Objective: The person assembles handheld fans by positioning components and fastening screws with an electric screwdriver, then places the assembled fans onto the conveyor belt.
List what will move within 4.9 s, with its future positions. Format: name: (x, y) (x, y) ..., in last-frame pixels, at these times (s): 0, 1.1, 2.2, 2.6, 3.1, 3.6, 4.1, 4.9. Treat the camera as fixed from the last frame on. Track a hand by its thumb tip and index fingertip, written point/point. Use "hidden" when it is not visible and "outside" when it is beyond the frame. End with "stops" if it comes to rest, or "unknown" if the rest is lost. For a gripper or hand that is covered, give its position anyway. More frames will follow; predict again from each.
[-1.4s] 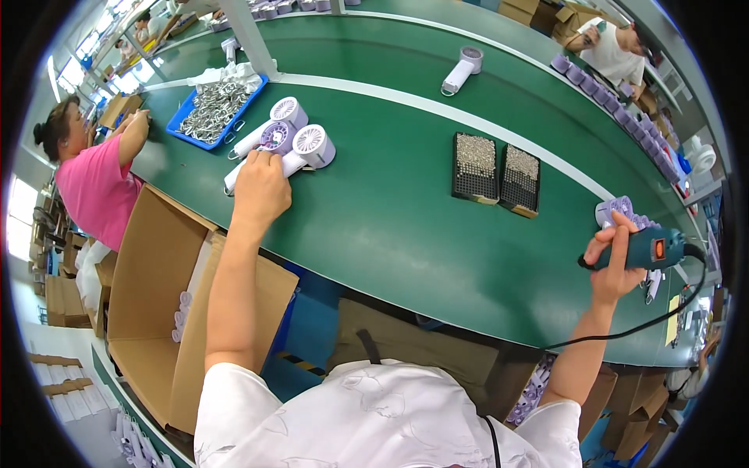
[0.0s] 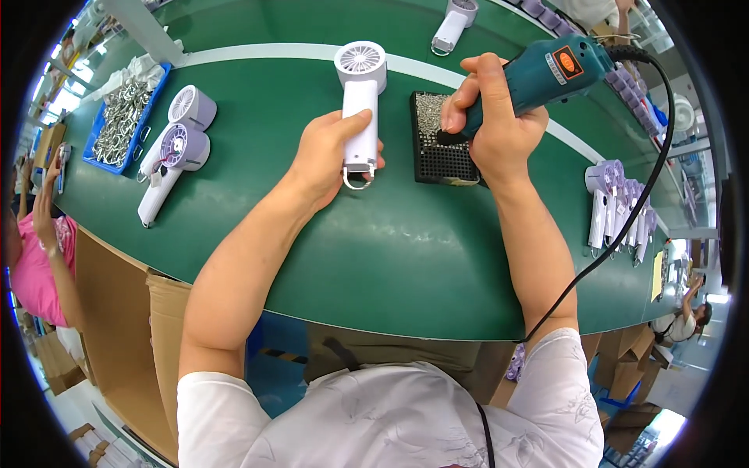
white and lilac handheld fan: (360, 108) (380, 114) (384, 120) (385, 122) (388, 131) (383, 134) (375, 129) (375, 129)
teal electric screwdriver: (532, 82) (522, 85) (546, 141) (537, 149) (557, 156) (564, 157) (568, 159) (590, 161)
left hand: (369, 108)/(374, 126) (398, 127)/(394, 134) (407, 142)/(398, 151) (405, 143)/(399, 153) (416, 156)/(398, 161) (403, 170)/(367, 157) (402, 194)/(395, 171) (411, 189)/(414, 176)
right hand: (483, 59)/(464, 65) (470, 68)/(458, 76) (498, 109)/(472, 105) (479, 123)/(462, 111) (506, 131)/(478, 119) (512, 131)/(487, 119) (513, 131)/(488, 119) (568, 130)/(526, 113)

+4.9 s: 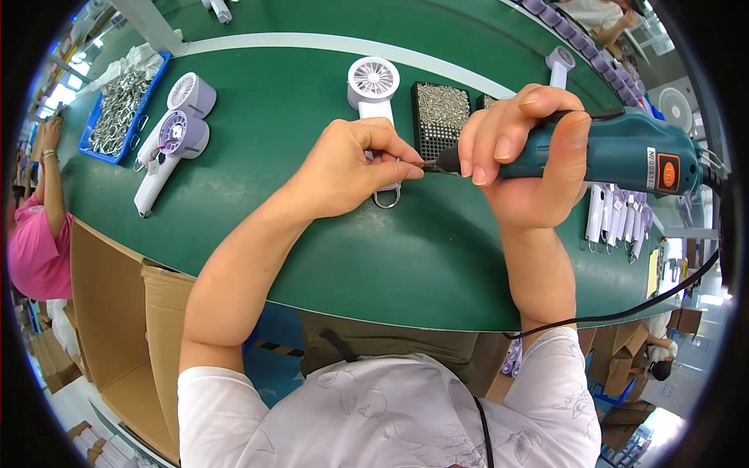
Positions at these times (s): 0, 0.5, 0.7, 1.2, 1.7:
teal electric screwdriver: (591, 149) (546, 144) (528, 144) (498, 140) (475, 128)
left hand: (411, 177)/(413, 165) (394, 148)/(363, 159) stops
right hand: (570, 118)/(528, 100) (504, 127)/(458, 106) (454, 128)/(434, 120) (417, 134)/(410, 133) (390, 141)/(394, 138)

